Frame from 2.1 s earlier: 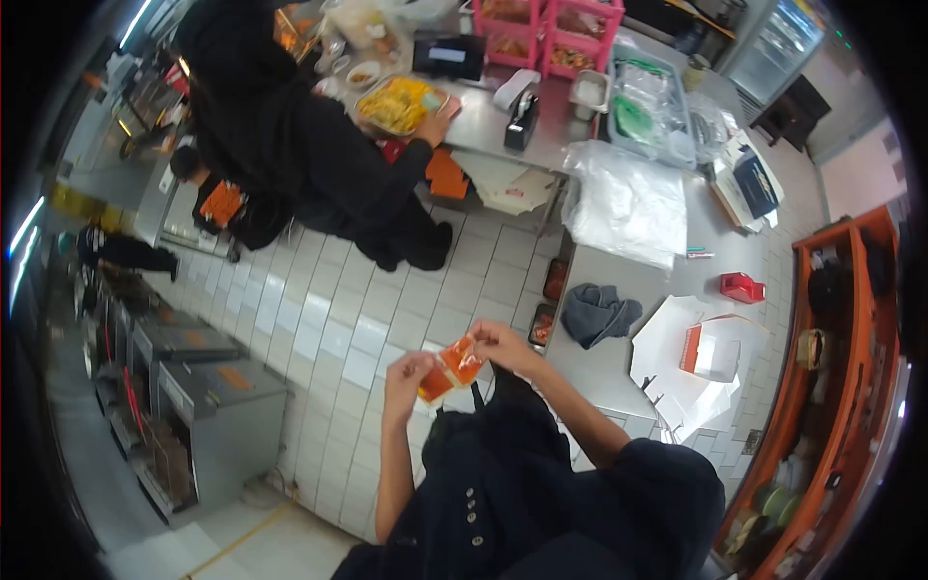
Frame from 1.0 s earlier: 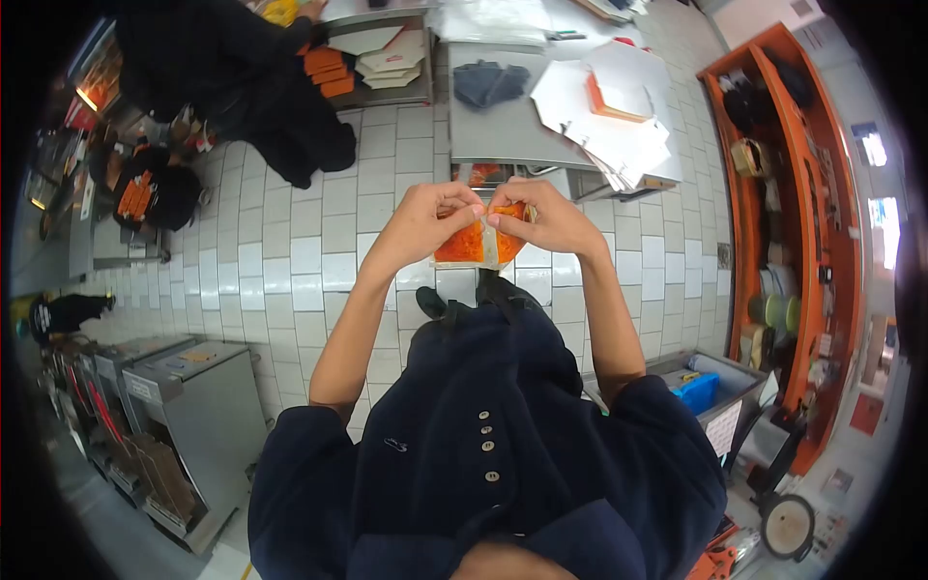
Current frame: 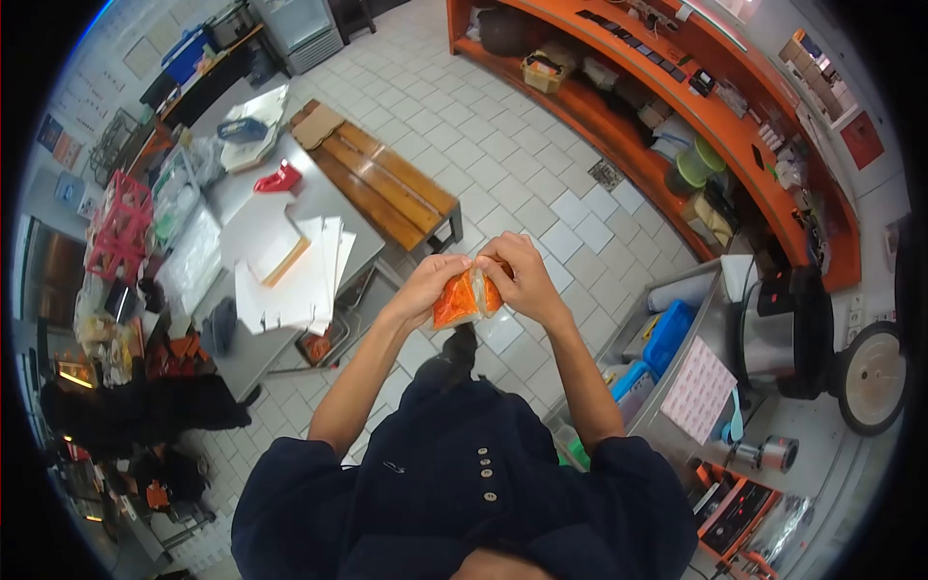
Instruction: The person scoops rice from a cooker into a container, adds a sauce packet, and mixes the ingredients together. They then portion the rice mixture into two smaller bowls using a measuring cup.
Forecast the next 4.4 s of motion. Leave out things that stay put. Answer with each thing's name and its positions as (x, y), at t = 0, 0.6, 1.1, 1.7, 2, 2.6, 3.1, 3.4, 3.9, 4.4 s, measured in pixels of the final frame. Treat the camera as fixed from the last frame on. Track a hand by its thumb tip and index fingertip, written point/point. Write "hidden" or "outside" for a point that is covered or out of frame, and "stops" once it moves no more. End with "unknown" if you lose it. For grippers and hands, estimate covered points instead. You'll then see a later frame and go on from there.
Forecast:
orange sauce packet: (455, 299) (540, 114) (539, 11) outside outside outside outside outside (276, 9) (258, 15)
orange sauce packet: (493, 289) (572, 113) (557, 3) outside outside outside outside outside (266, 14) (248, 23)
left hand: (469, 260)/(481, 272) (563, 110)/(541, 118) (539, 4)/(543, 11) outside outside outside outside outside (270, 10)/(272, 14) (252, 18)/(253, 21)
right hand: (480, 265)/(485, 267) (564, 105)/(570, 115) outside/(557, 1) outside outside outside outside outside (230, 7)/(215, 18) (168, 36)/(151, 49)

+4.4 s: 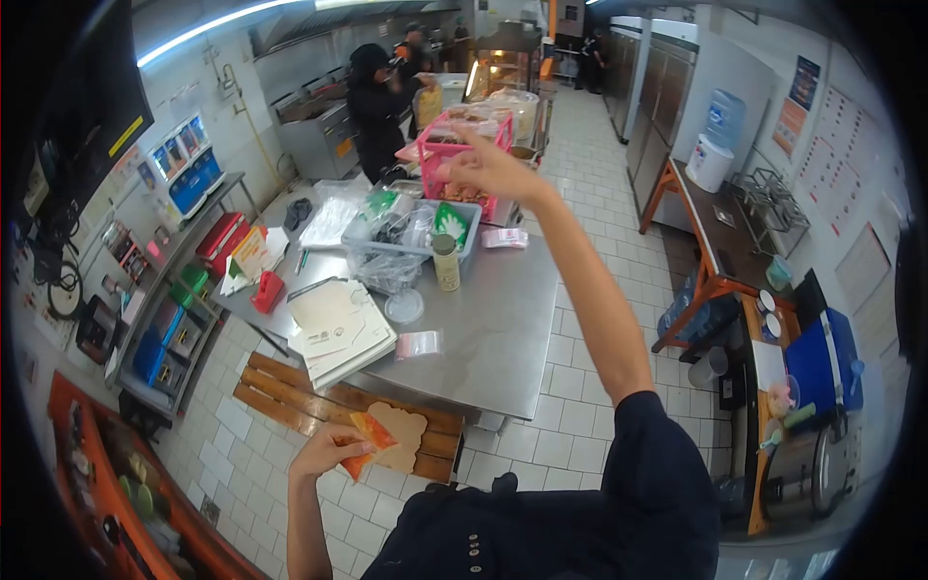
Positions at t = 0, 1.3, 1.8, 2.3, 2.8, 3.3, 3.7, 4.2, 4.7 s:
orange sauce packet: (357, 457) (333, 466) (350, 460) (367, 441) (434, 475) (617, 521) (703, 505) (757, 441) (786, 379)
orange sauce packet: (376, 431) (349, 439) (372, 448) (431, 465) (497, 479) (653, 511) (719, 507) (761, 450) (789, 389)
left hand: (371, 446)/(374, 445) (341, 453)/(346, 454) (361, 447)/(367, 448) (386, 440)/(387, 434) (456, 478)/(453, 473) (643, 523)/(626, 517) (721, 505)/(709, 508) (767, 433)/(760, 434) (793, 373)/(789, 378)
right hand: (447, 175)/(455, 133) (375, 204)/(384, 168) (390, 397)/(375, 365) (400, 447)/(402, 435) (471, 479)/(471, 474) (647, 524)/(652, 511) (724, 512)/(724, 506) (769, 438)/(772, 440) (799, 379)/(800, 380)

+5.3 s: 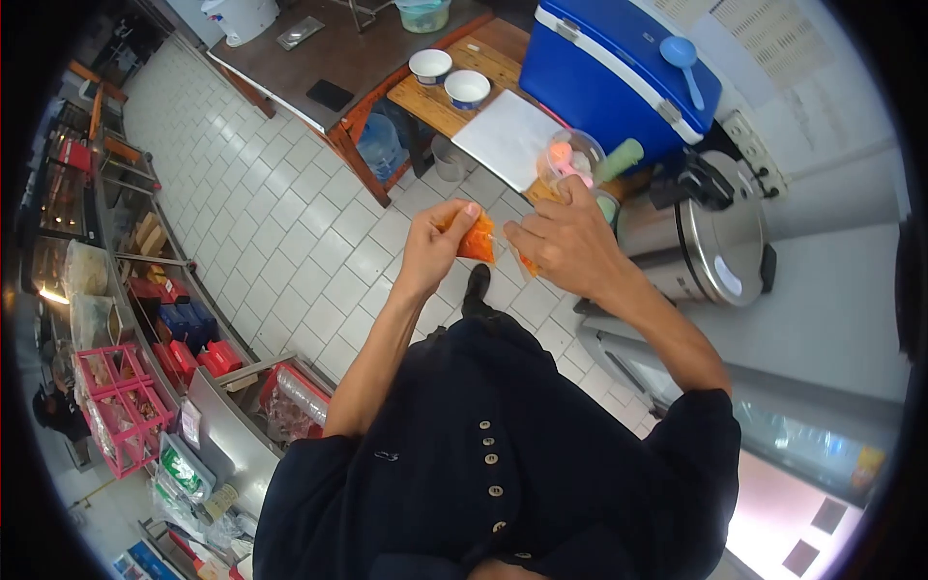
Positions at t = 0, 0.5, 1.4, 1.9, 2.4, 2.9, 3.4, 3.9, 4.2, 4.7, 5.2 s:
orange sauce packet: (477, 239) (438, 149) (302, 121) (276, 108) (378, 96) (549, 157) (589, 175) (578, 183) stops
orange sauce packet: (528, 261) (499, 163) (409, 79) (388, 83) (380, 62) stops
left hand: (472, 203)/(484, 215) (427, 105)/(442, 118) (278, 98)/(290, 99) (254, 82)/(267, 84) (363, 60)/(373, 65) (550, 124)/(550, 140) (594, 169)/(594, 168) (586, 160)/(585, 171) (581, 158)/(582, 166) (587, 171)/(588, 171) (588, 167)/(586, 171)
right hand: (526, 237)/(519, 230) (483, 124)/(480, 112) (380, 65)/(386, 65) (376, 68)/(379, 69) (394, 75)/(392, 79) (566, 140)/(559, 142) (603, 162)/(601, 164) (591, 168)/(591, 174) (600, 174)/(592, 180) (595, 173)/(592, 178) (592, 171)/(593, 176)

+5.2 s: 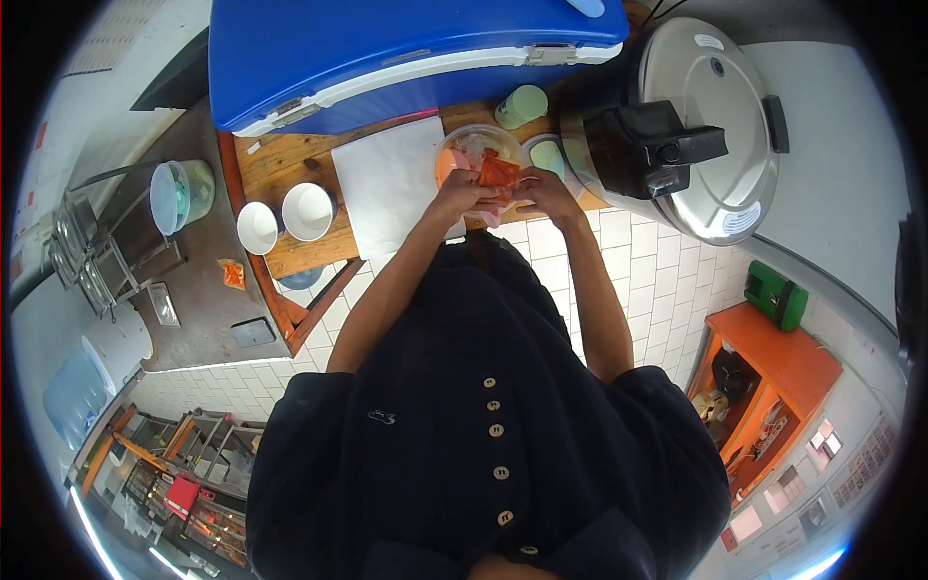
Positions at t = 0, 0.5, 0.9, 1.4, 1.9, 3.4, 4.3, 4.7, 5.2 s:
orange sauce packet: (499, 177) (502, 187) (500, 193) (498, 196) (508, 194) (275, 258) stops
orange sauce packet: (232, 274) (232, 274) (232, 274) (232, 274) (232, 274) (234, 275) (380, 302) (515, 416) (509, 491)
left hand: (501, 187)/(501, 184) (501, 188)/(500, 187) (500, 184)/(499, 185) (490, 184)/(495, 186) (508, 183)/(503, 187) (226, 281)/(219, 278) (362, 293)/(363, 291) (497, 395)/(500, 390) (525, 422)/(522, 417)
right hand: (509, 190)/(514, 182) (513, 180)/(514, 184) (510, 191)/(516, 196) (499, 183)/(503, 191) (511, 180)/(517, 186) (359, 265)/(365, 264) (387, 315)/(386, 306) (526, 431)/(522, 421) (510, 498)/(509, 493)

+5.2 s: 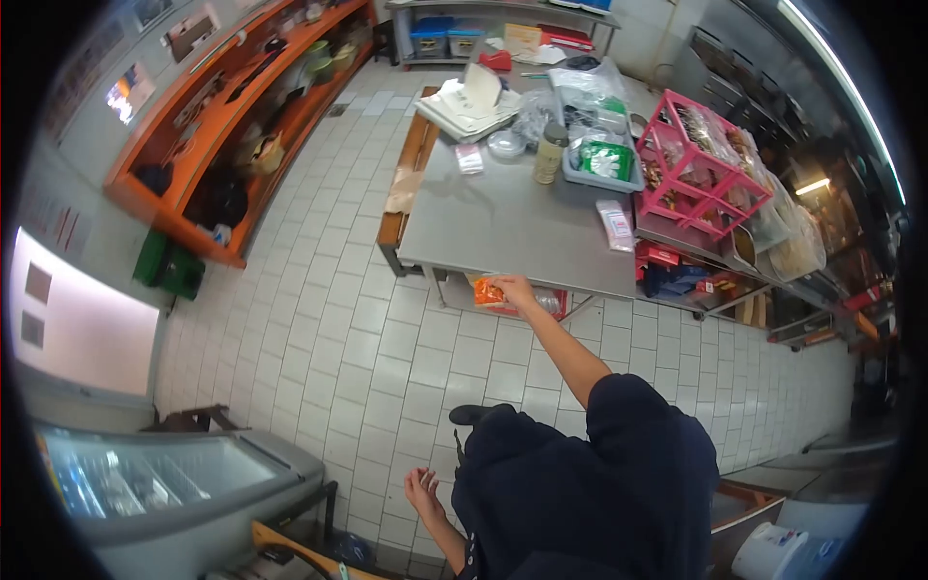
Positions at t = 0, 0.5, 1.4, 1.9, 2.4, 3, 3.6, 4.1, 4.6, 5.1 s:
orange sauce packet: (489, 291) (538, 194) hidden hidden hidden hidden hidden hidden hidden hidden
left hand: (414, 472)/(417, 471) (403, 449)/(407, 450) (519, 561)/(522, 556) (581, 564)/(577, 557) outside outside stops
right hand: (491, 283)/(490, 288) (538, 181)/(542, 187) (460, 562)/(460, 560) outside outside outside outside outside outside outside

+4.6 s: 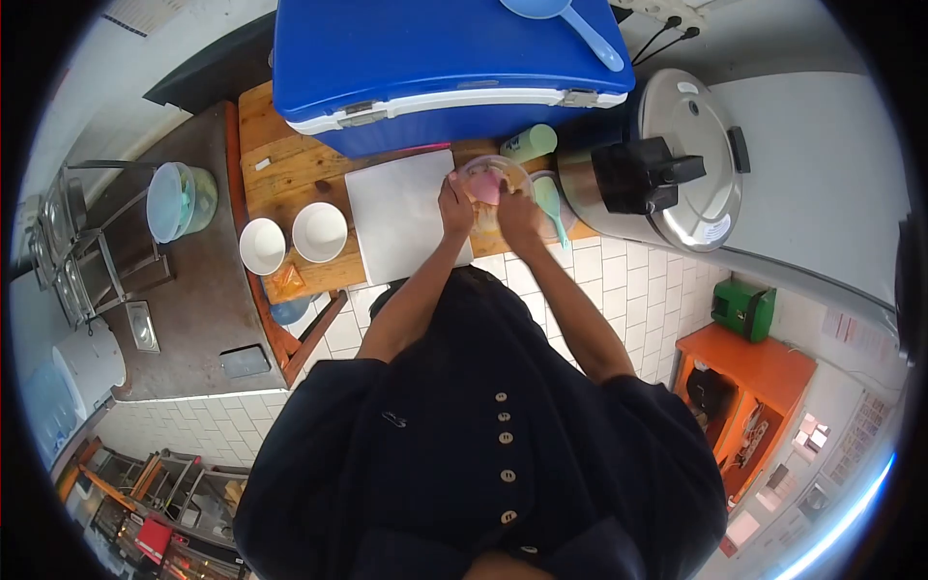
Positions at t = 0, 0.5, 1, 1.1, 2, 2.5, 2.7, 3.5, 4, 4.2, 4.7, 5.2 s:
pink plastic measuring scoop: (486, 186) (492, 183) (478, 187) (492, 199) (493, 175) (506, 186) (477, 194) (479, 194) (481, 177) (483, 178) (486, 172) (488, 179)
left hand: (454, 178)/(463, 172) (453, 174)/(458, 167) (453, 173)/(460, 167) (454, 172)/(461, 163) (467, 204)/(455, 186) (477, 195)/(481, 171) (468, 206)/(467, 184) (471, 209)/(465, 191) (472, 210)/(456, 192) (473, 204)/(457, 183) (471, 210)/(457, 189) (485, 217)/(481, 214)
right hand: (507, 197)/(507, 189) (514, 196)/(512, 183) (503, 203)/(500, 198) (512, 200)/(509, 193) (511, 198)/(508, 180) (528, 197)/(524, 185) (503, 203)/(500, 194) (504, 199)/(504, 196) (502, 192)/(502, 189) (504, 189)/(507, 193) (501, 187)/(498, 177) (511, 189)/(509, 182)

